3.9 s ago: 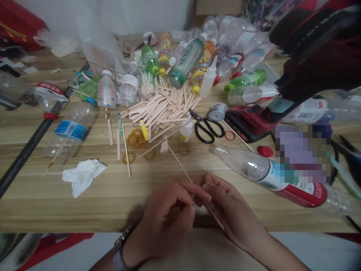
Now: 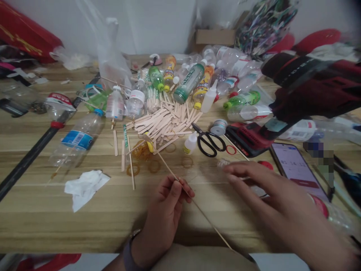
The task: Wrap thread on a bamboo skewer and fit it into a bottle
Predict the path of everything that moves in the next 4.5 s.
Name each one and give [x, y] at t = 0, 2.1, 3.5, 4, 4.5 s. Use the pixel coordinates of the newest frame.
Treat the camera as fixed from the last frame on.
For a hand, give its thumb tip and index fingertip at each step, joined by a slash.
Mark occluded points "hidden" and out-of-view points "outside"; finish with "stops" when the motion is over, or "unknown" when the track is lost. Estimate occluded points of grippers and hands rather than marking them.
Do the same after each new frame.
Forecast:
bamboo skewer with propeller and thread: [191, 197] [201, 197] [202, 187] [197, 183] [195, 183]
white glue bottle with yellow label: [190, 144] hidden [236, 159] hidden hidden
left hand: [184, 181]/[182, 185] [200, 185]/[200, 193] [200, 174]/[198, 180] [197, 173]/[197, 182] [195, 171]/[197, 183]

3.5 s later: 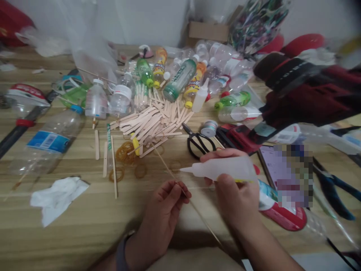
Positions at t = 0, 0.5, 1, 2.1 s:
bamboo skewer with propeller and thread: [187, 196] [182, 192] [180, 192] [180, 189]
white glue bottle with yellow label: [223, 170] hidden hidden [189, 180]

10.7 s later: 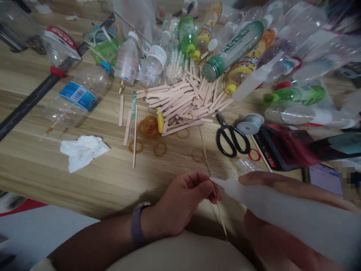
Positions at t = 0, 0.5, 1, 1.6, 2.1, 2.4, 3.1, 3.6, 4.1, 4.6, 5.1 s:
bamboo skewer with propeller and thread: [213, 187] [215, 187] [216, 195] [226, 212] [225, 218] [229, 224] [232, 230] [230, 230] [230, 225] [227, 221] [228, 221]
white glue bottle with yellow label: hidden hidden hidden [265, 152] [213, 131] [217, 135] stops
left hand: [223, 183]/[214, 191] [224, 182]/[216, 193] [224, 184]/[216, 192] [228, 197]/[215, 194] [228, 202]/[215, 196] [232, 204]/[221, 204] [244, 217]/[227, 213] [241, 213]/[225, 207] [241, 216]/[229, 213] [238, 213]/[227, 211] [239, 212]/[225, 210]

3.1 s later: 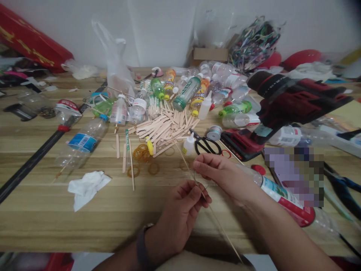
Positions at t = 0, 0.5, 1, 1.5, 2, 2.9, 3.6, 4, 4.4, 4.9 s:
bamboo skewer with propeller and thread: [206, 202] [207, 203] [205, 200] [204, 198] [204, 198] [200, 184] [199, 189] [198, 188] [200, 188] [194, 187]
left hand: [207, 188]/[204, 194] [206, 186]/[203, 191] [207, 188]/[206, 194] [206, 188]/[204, 193] [206, 187]/[203, 193] [205, 187]/[199, 189] [210, 194]/[204, 202] [206, 193]/[199, 200] [206, 190]/[200, 198] [199, 187]/[198, 192]
right hand: [191, 162]/[198, 172] [185, 169]/[185, 178] [187, 164]/[181, 177] [189, 166]/[187, 172] [205, 174]/[208, 182] [203, 187]/[199, 190] [199, 200]/[195, 208] [204, 203]/[203, 212] [212, 195]/[209, 198] [206, 192]/[204, 203]

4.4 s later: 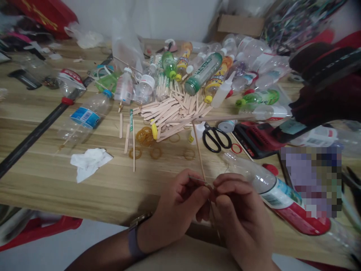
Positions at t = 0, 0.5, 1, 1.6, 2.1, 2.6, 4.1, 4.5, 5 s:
bamboo skewer with propeller and thread: [205, 181] [198, 178] [202, 181] [203, 184] [200, 182] [205, 185] [205, 183] [206, 183] [210, 181]
left hand: [214, 186]/[203, 191] [205, 180]/[202, 184] [209, 177]/[200, 184] [210, 180]/[202, 187] [204, 180]/[198, 186] [210, 182]/[203, 181] [213, 184]/[205, 183] [213, 185]/[207, 186] [213, 188]/[206, 188]
right hand: [219, 191]/[215, 193] [211, 185]/[207, 195] [217, 163]/[209, 163] [186, 157]/[184, 171] [194, 162]/[200, 172] [211, 173]/[212, 189] [208, 166]/[203, 171] [205, 177]/[202, 180] [208, 178]/[208, 185]

